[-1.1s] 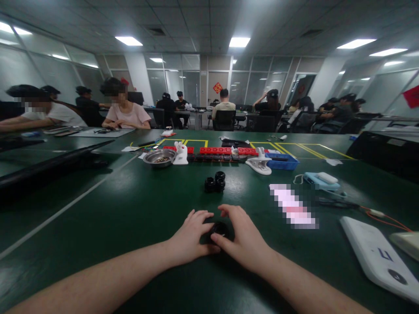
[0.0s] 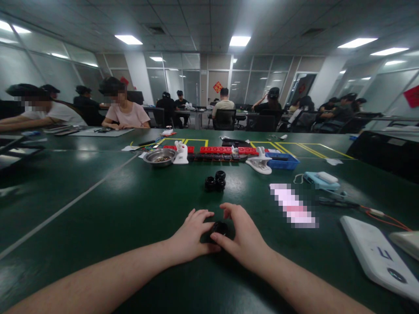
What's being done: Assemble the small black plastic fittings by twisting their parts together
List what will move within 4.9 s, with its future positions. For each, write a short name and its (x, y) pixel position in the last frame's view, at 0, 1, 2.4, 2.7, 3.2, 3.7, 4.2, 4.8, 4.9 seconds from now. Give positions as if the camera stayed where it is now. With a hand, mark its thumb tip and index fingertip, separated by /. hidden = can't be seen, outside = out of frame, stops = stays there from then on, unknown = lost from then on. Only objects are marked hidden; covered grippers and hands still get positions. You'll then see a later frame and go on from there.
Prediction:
right hand: (219, 233)/(219, 209) (222, 233)/(220, 207) (220, 234)/(219, 208) (226, 240)/(213, 214) (224, 238)/(214, 213) (225, 238)/(215, 213) (225, 237)/(215, 213) (220, 234)/(217, 212) (221, 235)/(216, 214)

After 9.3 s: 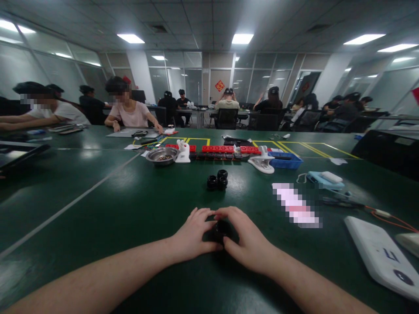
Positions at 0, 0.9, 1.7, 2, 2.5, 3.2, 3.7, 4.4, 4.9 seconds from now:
right hand: (229, 237)/(216, 216) (228, 237)/(217, 216) (221, 232)/(219, 213) (225, 237)/(217, 211) (224, 233)/(219, 210) (223, 232)/(220, 211) (223, 232)/(220, 214) (226, 237)/(217, 211) (225, 236)/(218, 211)

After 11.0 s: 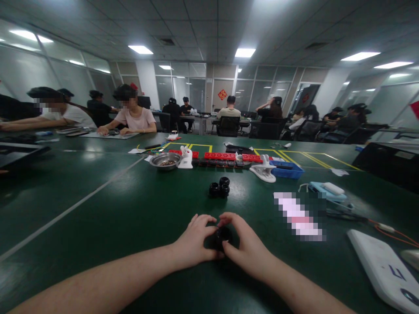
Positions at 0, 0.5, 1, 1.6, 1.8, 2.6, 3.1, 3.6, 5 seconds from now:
black plastic fitting: (223, 237) (223, 237) (224, 235) (225, 237) (225, 236) (222, 236) (182, 204) (146, 186) (147, 184)
left hand: (223, 257)/(224, 236) (222, 256)/(223, 237) (222, 256)/(224, 235) (222, 256)/(224, 236) (221, 257)/(224, 235) (222, 256)/(223, 234) (186, 209)/(179, 201) (154, 189)/(142, 187) (228, 234)/(229, 215)
right hand: (228, 243)/(220, 219) (224, 242)/(222, 219) (227, 242)/(221, 219) (228, 243)/(220, 219) (224, 239)/(224, 216) (227, 236)/(226, 209) (235, 216)/(237, 199) (232, 219)/(231, 205) (231, 182)/(231, 180)

